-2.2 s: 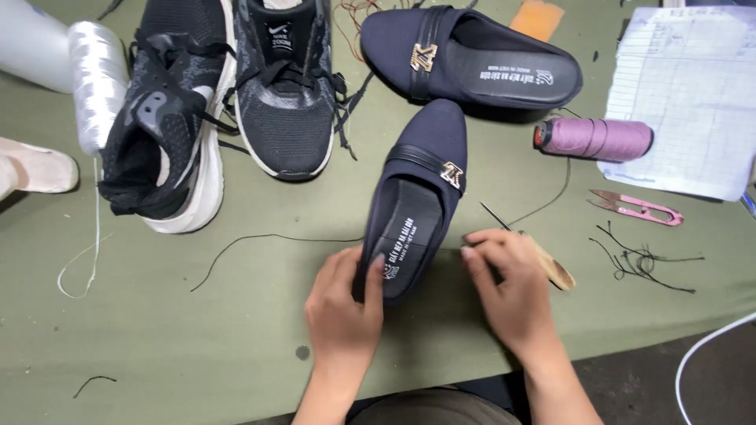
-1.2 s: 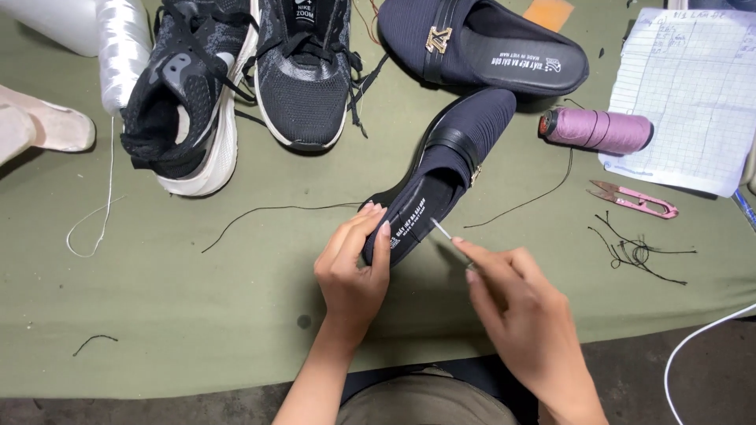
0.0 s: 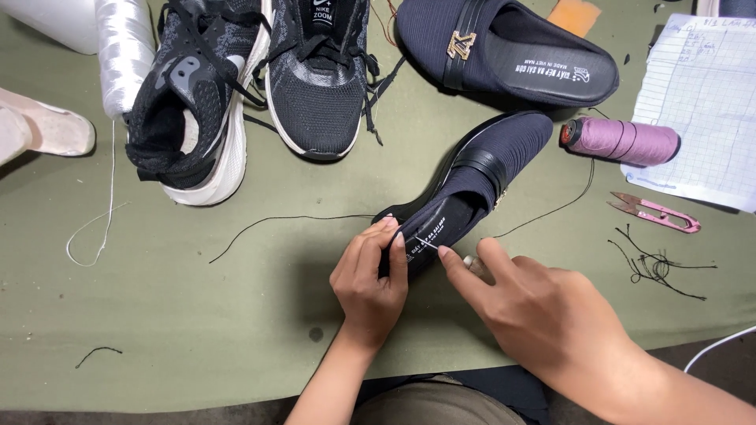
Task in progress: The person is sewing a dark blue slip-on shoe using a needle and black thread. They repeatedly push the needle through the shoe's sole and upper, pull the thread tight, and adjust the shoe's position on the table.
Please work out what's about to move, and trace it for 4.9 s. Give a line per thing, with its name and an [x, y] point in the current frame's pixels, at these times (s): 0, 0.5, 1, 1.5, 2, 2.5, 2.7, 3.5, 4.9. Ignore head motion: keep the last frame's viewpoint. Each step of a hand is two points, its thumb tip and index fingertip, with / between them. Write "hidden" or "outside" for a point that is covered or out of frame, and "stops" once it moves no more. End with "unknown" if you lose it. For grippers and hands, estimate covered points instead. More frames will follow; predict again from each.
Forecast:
wooden-handled sewing awl: [472, 262] [478, 252] [481, 252] [478, 253] [474, 258] [476, 272] [474, 286] [469, 282] [464, 281]
left hand: [395, 237]/[396, 235] [397, 240]/[396, 237] [399, 241]/[399, 236] [401, 240]/[400, 236] [402, 240]/[401, 235] [408, 245]/[406, 236] [420, 262]/[419, 257] [394, 242]/[398, 236] [399, 244]/[401, 238]
right hand: [518, 280]/[452, 253] [477, 276]/[456, 245] [496, 276]/[457, 257] [498, 276]/[458, 260] [522, 289]/[454, 256] [521, 310]/[451, 263] [496, 317]/[450, 272] [474, 290]/[463, 258] [507, 310]/[452, 271]

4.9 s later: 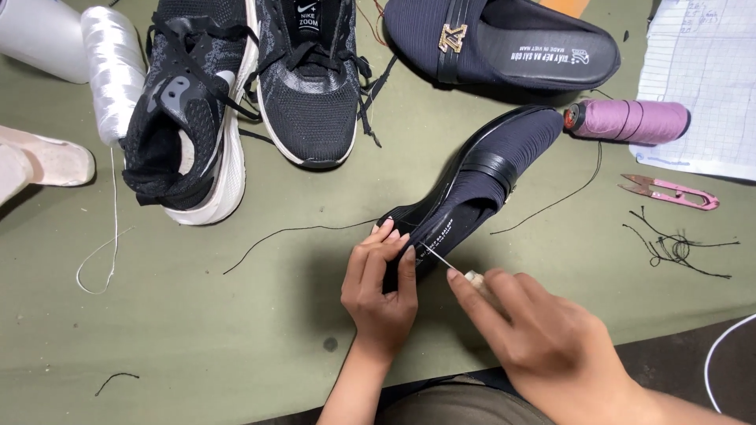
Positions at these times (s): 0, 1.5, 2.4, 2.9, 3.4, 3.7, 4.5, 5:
dark blue slip-on shoe: [475, 187] [476, 194] [460, 176] [459, 176] [502, 201] stops
wooden-handled sewing awl: [475, 281] [472, 298] [462, 282] [461, 262] [501, 302] [498, 310] [501, 308] [497, 317]
left hand: [405, 248]/[406, 242] [412, 264]/[415, 255] [391, 255]/[391, 239] [388, 252]/[390, 237] [425, 268]/[426, 245] [437, 268]/[429, 250] [442, 267]/[428, 253] [443, 269]/[428, 257]
right hand: [522, 307]/[462, 271] [459, 298]/[443, 272] [450, 284]/[431, 258] [475, 265]/[429, 238] [555, 304]/[473, 262] [536, 316]/[470, 274] [506, 306]/[474, 270] [487, 325]/[469, 279]

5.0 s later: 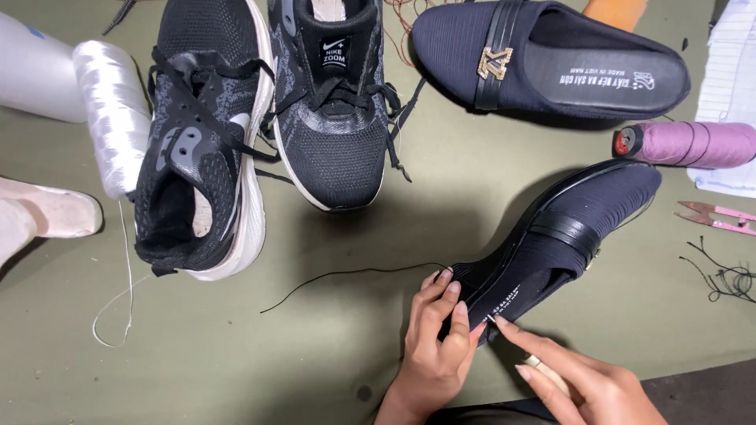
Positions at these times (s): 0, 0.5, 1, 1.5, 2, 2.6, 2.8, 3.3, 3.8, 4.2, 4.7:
dark blue slip-on shoe: [549, 246] [548, 235] [547, 234] [541, 234] [546, 255] [532, 272] [513, 264] [509, 263] [509, 265] [512, 263] [522, 279]
wooden-handled sewing awl: [539, 368] [534, 361] [538, 365] [535, 357] [531, 355] [525, 376] [513, 339] [505, 331] [514, 330] [512, 325] [524, 359]
left hand: [479, 318]/[463, 308] [476, 318]/[461, 309] [474, 316]/[460, 315] [473, 319]/[458, 317] [478, 330]/[467, 328] [447, 336]/[441, 300] [437, 324]/[436, 297] [438, 329]/[431, 293] [443, 333]/[431, 298] [443, 333]/[431, 294] [453, 353]/[438, 309]
right hand: [527, 375]/[506, 325] [536, 354]/[504, 319] [525, 372]/[504, 320] [582, 377]/[496, 308] [528, 360]/[515, 316] [518, 382]/[505, 338] [507, 352]/[492, 313] [524, 349]/[479, 309] [507, 351]/[488, 311] [505, 350]/[489, 307] [533, 364]/[487, 333]

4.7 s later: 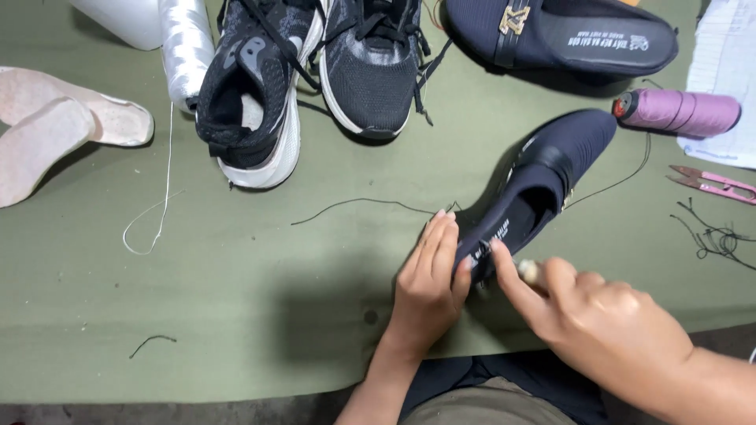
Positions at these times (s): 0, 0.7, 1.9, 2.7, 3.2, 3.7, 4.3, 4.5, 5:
dark blue slip-on shoe: [534, 189] [543, 196] [539, 183] [551, 186] [550, 191] [553, 193] stops
wooden-handled sewing awl: [530, 273] [528, 297] [531, 293] [538, 302] [531, 304] [527, 299] [522, 288] stops
left hand: [467, 259]/[455, 223] [469, 263]/[460, 232] [465, 265]/[456, 229] [474, 264]/[463, 231] [477, 265]/[466, 233] [480, 266]/[470, 233] [479, 270]/[470, 236] [450, 244]/[476, 216] [466, 234]/[467, 239]
right hand: [538, 279]/[498, 249] [520, 309]/[504, 274] [526, 295]/[495, 273] [533, 292]/[501, 286] [526, 293]/[494, 286] [524, 296]/[496, 286] [510, 295]/[515, 263] [515, 298]/[532, 270] [518, 307]/[525, 272]

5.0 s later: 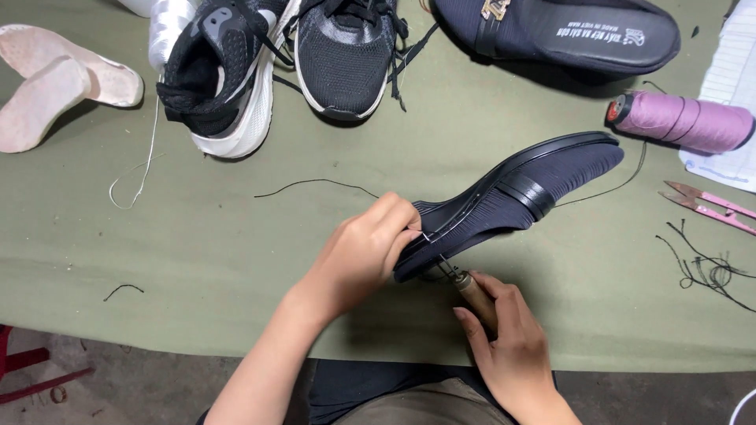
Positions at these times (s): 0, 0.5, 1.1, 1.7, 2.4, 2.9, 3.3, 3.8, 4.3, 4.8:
dark blue slip-on shoe: [506, 201] [502, 193] [499, 188] [497, 192] [491, 186] [485, 176] [490, 180] [499, 189] [508, 198] [514, 200]
wooden-handled sewing awl: [475, 295] [477, 301] [459, 299] [459, 297] [449, 286] [438, 265] [443, 275] [451, 276] [448, 276] [452, 281]
left hand: [408, 229]/[409, 234] [406, 230]/[406, 237] [423, 247]/[409, 233] [419, 241]/[399, 238] [412, 235]/[404, 235] [398, 217]/[398, 215] [400, 217]/[401, 218] [407, 220]/[410, 221] [408, 223]/[414, 223] [414, 225]/[417, 223]
right hand: [464, 312]/[477, 277] [467, 306]/[483, 293] [467, 296]/[446, 312] [462, 301]/[450, 289] [455, 277]/[432, 265] [435, 267]/[432, 247] [441, 272]/[428, 263] [448, 278]/[440, 280] [446, 280]/[436, 293] [446, 283]/[439, 288]

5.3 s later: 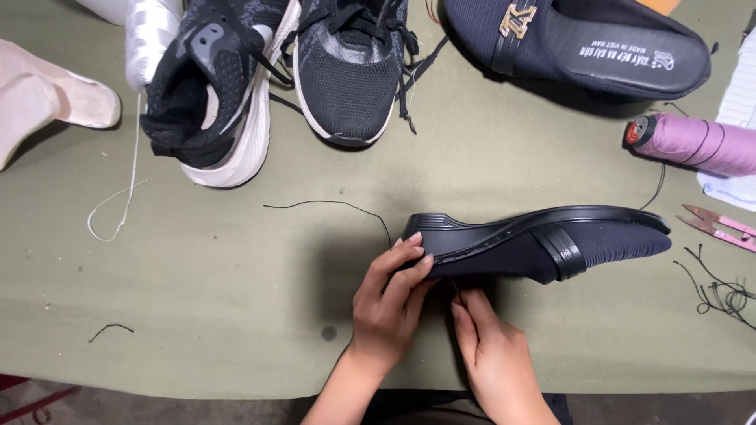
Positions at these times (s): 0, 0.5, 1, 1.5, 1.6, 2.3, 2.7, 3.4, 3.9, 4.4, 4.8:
dark blue slip-on shoe: [534, 243] [534, 232] [539, 238] [544, 236] [544, 238] [544, 238] [547, 236] [550, 237] [547, 227] [492, 223] [484, 227]
wooden-handled sewing awl: [461, 302] [460, 288] [473, 288] [492, 294] [489, 289] [502, 299] [494, 289] [491, 303] [524, 306] [556, 307] [473, 305]
black sewing thread: [350, 205] [350, 205] [350, 205] [350, 205] [350, 205] [350, 205] [350, 205] [358, 207] [404, 220] [435, 252] [424, 256]
left hand: [428, 273]/[430, 263] [425, 267]/[432, 260] [444, 282]/[433, 250] [449, 279]/[431, 248] [450, 280]/[431, 249] [452, 277]/[429, 252] [453, 275]/[428, 250] [458, 271]/[429, 248] [454, 264]/[431, 245] [428, 268]/[399, 236] [405, 278]/[395, 257]
right hand: [458, 311]/[456, 305] [462, 300]/[460, 315] [471, 295]/[467, 306] [487, 304]/[497, 310] [490, 302]/[493, 302] [493, 305]/[502, 303] [494, 303]/[497, 306] [492, 302]/[482, 323] [511, 322]/[536, 327] [543, 315]/[548, 289] [437, 302]/[452, 282]

